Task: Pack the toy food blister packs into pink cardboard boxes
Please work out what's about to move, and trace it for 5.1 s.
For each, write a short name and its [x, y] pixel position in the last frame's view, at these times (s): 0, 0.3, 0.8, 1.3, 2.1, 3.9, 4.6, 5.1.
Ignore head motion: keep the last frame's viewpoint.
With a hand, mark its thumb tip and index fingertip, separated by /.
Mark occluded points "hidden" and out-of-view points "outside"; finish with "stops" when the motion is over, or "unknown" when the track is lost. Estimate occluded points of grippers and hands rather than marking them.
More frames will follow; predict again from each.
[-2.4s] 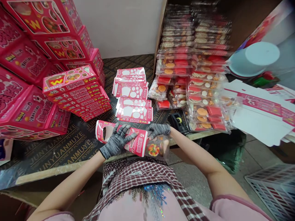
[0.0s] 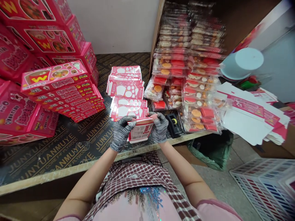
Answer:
pink cardboard toy box: [141, 129] [141, 129] [143, 129] [144, 130] [145, 129] [138, 130] [140, 136] [145, 135]
left hand: [136, 123]/[134, 121] [135, 125]/[134, 124] [138, 125]/[148, 119] [138, 124]/[147, 120] [138, 126]/[143, 118] [129, 120]/[131, 117] [134, 127]/[132, 128] [140, 131]/[146, 127]
right hand: [153, 116]/[150, 120] [152, 119]/[150, 119] [181, 125]/[181, 123] [182, 128]/[182, 131] [163, 134]/[153, 128] [149, 117]/[145, 114] [148, 123]/[147, 124] [156, 132]/[152, 125]

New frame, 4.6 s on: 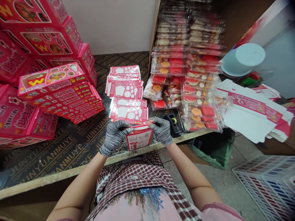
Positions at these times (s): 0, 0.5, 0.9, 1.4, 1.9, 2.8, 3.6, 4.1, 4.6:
pink cardboard toy box: [139, 136] [149, 133] [156, 127] [156, 127] [156, 126] [151, 127] [125, 125] [89, 129] [85, 131]
left hand: [133, 128]/[130, 129] [138, 131]/[145, 128] [140, 130]/[148, 127] [139, 131]/[147, 127] [140, 129]/[146, 123] [144, 125]/[143, 121] [109, 133]/[108, 127] [81, 129]/[72, 125] [131, 117]/[130, 110]
right hand: [147, 123]/[146, 124] [154, 132]/[151, 125] [180, 130]/[181, 130] [184, 132]/[184, 135] [180, 132]/[174, 130] [148, 138]/[148, 145] [144, 128]/[144, 125] [139, 117]/[145, 107] [151, 112]/[149, 109]

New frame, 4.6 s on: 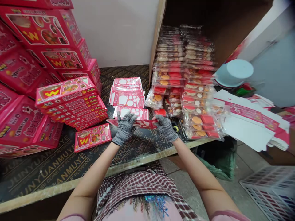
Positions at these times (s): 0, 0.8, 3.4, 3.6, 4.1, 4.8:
pink cardboard toy box: [136, 123] [128, 144] [122, 142] [135, 138] [144, 132] [142, 137]
left hand: [135, 125]/[134, 119] [140, 151]/[135, 129] [132, 153]/[137, 135] [141, 151]/[139, 129] [139, 143]/[136, 131] [134, 132]/[136, 127]

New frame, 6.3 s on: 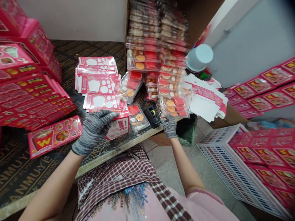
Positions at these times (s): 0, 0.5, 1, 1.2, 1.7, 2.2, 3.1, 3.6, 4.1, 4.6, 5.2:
pink cardboard toy box: [118, 125] [119, 126] [120, 127] [118, 128] [119, 127] [119, 125] [120, 130] [121, 133] [122, 136] [123, 136] [124, 135]
left hand: [111, 121]/[116, 115] [111, 125]/[117, 119] [113, 127]/[116, 119] [112, 128]/[114, 121] [116, 132]/[118, 125] [96, 125]/[76, 109] unknown
right hand: [160, 117]/[161, 118] [161, 120]/[161, 122] [156, 124]/[153, 124] [135, 132]/[125, 127] [126, 131]/[120, 131] [131, 129]/[119, 138] [126, 115]/[120, 114] [135, 116]/[129, 121] [130, 128]/[128, 125] [130, 128]/[127, 127] [130, 123]/[128, 123]

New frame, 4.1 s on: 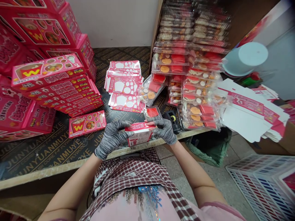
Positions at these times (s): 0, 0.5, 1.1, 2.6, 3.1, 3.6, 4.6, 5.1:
pink cardboard toy box: [139, 134] [142, 134] [142, 134] [150, 132] [147, 122] [145, 123] [143, 123] [126, 124]
left hand: [132, 132]/[131, 126] [133, 131]/[132, 128] [136, 128]/[134, 127] [136, 133]/[145, 125] [139, 125]/[140, 119] [135, 126]/[140, 120] [138, 126]/[141, 122] [110, 129]/[105, 117]
right hand: [148, 128]/[147, 125] [148, 128]/[145, 126] [149, 123]/[146, 123] [176, 127]/[178, 128] [181, 131]/[183, 136] [155, 130]/[146, 127] [141, 127]/[144, 121] [136, 130]/[130, 125]

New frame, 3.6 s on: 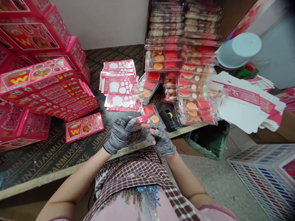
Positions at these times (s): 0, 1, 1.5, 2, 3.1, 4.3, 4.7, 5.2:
pink cardboard toy box: [139, 123] [137, 124] [113, 127] [59, 130] [66, 132] stops
pink cardboard toy box: [123, 103] [123, 103] [123, 103] [123, 103] [123, 110] [119, 134] [108, 131] [108, 129]
clear toy food blister pack: [153, 117] [153, 117] [153, 117] [153, 117] [153, 117] [153, 117] [152, 118] [148, 129]
left hand: [131, 126]/[136, 120] [133, 127]/[136, 122] [105, 132]/[100, 120] [65, 127]/[53, 121] [127, 95]/[123, 94] [127, 144]/[124, 123] [119, 136]/[111, 118] [120, 138]/[114, 117]
right hand: [150, 129]/[141, 126] [137, 127]/[141, 120] [133, 130]/[126, 125] [139, 131]/[140, 123] [140, 133]/[141, 126] [140, 116]/[138, 109] [143, 123]/[144, 112] [148, 128]/[141, 114]

